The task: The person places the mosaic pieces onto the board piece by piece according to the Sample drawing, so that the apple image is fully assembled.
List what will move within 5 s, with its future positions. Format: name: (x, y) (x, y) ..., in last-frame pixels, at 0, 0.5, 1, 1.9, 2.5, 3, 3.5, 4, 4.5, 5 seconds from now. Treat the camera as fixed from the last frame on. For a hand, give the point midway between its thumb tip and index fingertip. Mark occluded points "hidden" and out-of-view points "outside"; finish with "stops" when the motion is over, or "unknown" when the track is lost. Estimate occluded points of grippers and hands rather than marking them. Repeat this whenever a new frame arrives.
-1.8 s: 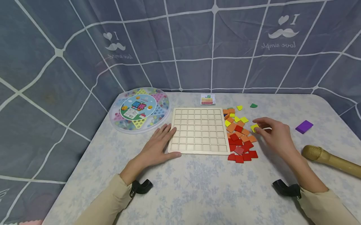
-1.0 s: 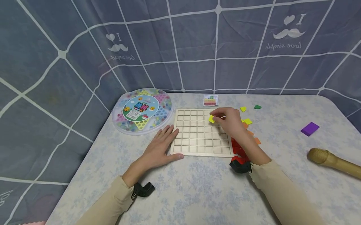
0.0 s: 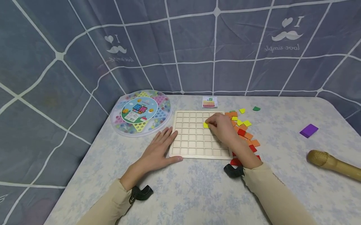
yellow rounded tile: (239, 122) (239, 122) (239, 122) (242, 115) (217, 116) (201, 122) (200, 124) stops
right hand: (205, 124) (221, 114) (237, 118) (238, 114) (216, 114) (200, 121) (198, 123) (206, 119) (228, 116) (224, 117)

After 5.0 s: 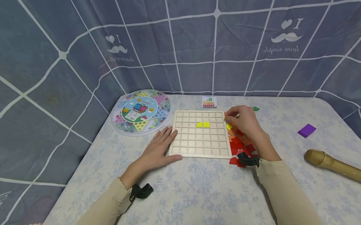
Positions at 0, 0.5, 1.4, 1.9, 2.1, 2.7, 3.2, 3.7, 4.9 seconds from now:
orange square tile: (227, 117) (209, 130) stops
orange square tile: hidden hidden hidden (241, 128) (236, 123) (234, 120) (221, 122) (214, 131) (214, 131)
right hand: (224, 117) (206, 128) (212, 124) (231, 120) (231, 123) (230, 121) (218, 120) (212, 129) (246, 131)

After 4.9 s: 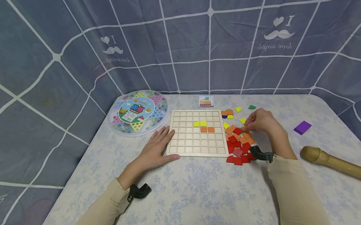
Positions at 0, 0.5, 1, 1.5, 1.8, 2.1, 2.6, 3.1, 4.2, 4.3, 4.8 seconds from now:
orange square tile: (245, 129) (244, 127) (227, 123) (213, 133) stops
red square tile: (237, 131) (237, 131) (237, 131) hidden hidden hidden hidden (238, 130) (233, 128) (228, 130) (212, 141)
right hand: (243, 128) (242, 127) (224, 121) (210, 132) (210, 133) (209, 134) (225, 127) (232, 129) (229, 124) (224, 126) (209, 140)

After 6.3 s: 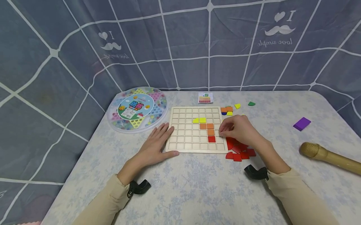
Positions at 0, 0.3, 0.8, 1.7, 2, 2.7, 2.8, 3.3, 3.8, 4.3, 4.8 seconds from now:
orange square tile: hidden hidden hidden (233, 124) (233, 124) (238, 122) (237, 123) (215, 126) (203, 132) stops
right hand: (218, 134) (215, 137) (213, 138) (231, 124) (231, 124) (232, 125) (232, 125) (213, 124) (200, 131) (215, 121) (225, 124)

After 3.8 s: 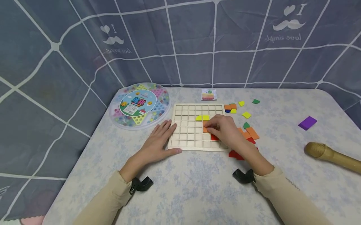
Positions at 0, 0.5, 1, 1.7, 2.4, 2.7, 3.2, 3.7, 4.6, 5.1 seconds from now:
orange square tile: hidden hidden (232, 127) (232, 126) (214, 123) (202, 124) (198, 124) stops
right hand: (204, 129) (219, 119) (229, 122) (230, 124) (213, 121) (200, 121) (196, 123) (222, 116) (249, 130) (251, 130)

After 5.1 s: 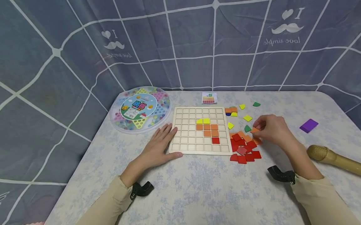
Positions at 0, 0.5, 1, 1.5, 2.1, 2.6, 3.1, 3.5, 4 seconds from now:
orange square tile: (255, 131) (229, 128) (202, 133) stops
yellow rounded tile: (231, 126) (231, 126) (231, 126) (231, 126) (230, 125) (230, 125) (231, 123) (228, 120) (213, 121)
right hand: (252, 132) (225, 131) (199, 134) (197, 137) (222, 120) (227, 126) (228, 126) (226, 118) (214, 119)

